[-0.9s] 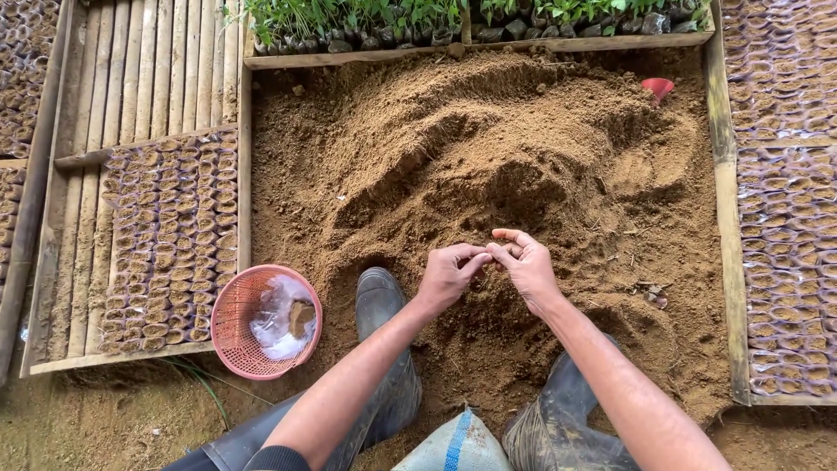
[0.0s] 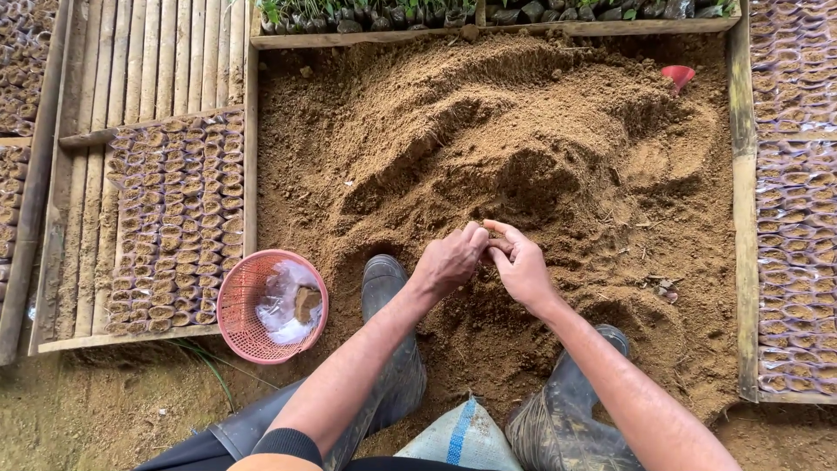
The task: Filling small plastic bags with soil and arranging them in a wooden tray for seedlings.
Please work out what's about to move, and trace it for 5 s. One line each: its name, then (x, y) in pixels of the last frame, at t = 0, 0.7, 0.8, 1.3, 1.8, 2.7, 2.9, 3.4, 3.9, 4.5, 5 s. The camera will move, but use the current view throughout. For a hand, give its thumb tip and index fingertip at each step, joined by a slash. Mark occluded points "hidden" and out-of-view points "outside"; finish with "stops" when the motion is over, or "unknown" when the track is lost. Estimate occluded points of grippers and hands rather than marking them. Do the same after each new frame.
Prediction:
small clear plastic bag: hidden hidden hidden hidden hidden hidden (259, 285) (449, 191) (501, 194) (491, 227) (488, 204)
left hand: (477, 242)/(476, 248) (472, 222)/(465, 228) (466, 205)/(471, 223) (415, 176)/(456, 190) (333, 168)/(344, 205) (258, 295)/(258, 305) (256, 284)/(263, 287) (450, 195)/(449, 169) (490, 214)/(482, 174) (489, 220)/(492, 225) (485, 198)/(488, 208)
right hand: (493, 251)/(487, 221) (501, 238)/(494, 218) (496, 237)/(483, 205) (489, 257)/(483, 208) (440, 262)/(443, 222) (465, 229)/(457, 217) (461, 235)/(457, 217) (485, 195)/(469, 195) (508, 204)/(504, 205) (499, 227)/(499, 220) (490, 211)/(485, 220)

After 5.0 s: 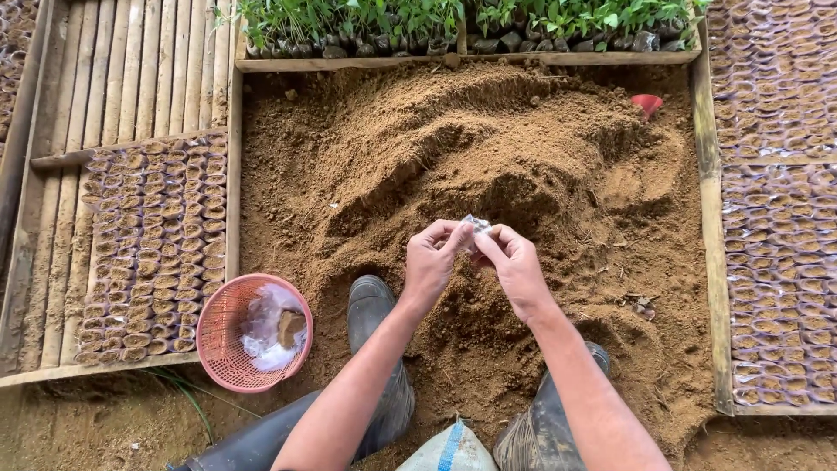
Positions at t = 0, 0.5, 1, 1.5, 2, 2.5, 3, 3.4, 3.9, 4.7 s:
small clear plastic bag: (475, 229) (480, 228) (475, 250) (477, 241) (478, 246) (474, 239) (470, 242) (466, 241) (439, 229) (476, 271)
handful of brown soil: hidden hidden hidden hidden hidden hidden hidden hidden (500, 275) (488, 251)
left hand: (471, 224)/(474, 233) (464, 210)/(455, 191) (484, 237)/(468, 204) (465, 220)/(464, 201) (478, 240)/(475, 209) (466, 232)/(458, 209) (462, 227)/(453, 207) (473, 239)/(465, 213) (431, 220)/(426, 190) (478, 289)/(481, 281)
right hand: (476, 236)/(472, 244) (487, 234)/(485, 241) (480, 256)/(478, 255) (483, 238)/(483, 246) (481, 254)/(479, 256) (486, 233)/(482, 235) (480, 238)/(474, 236) (467, 257)/(468, 229) (482, 299)/(512, 257) (485, 270)/(481, 246)

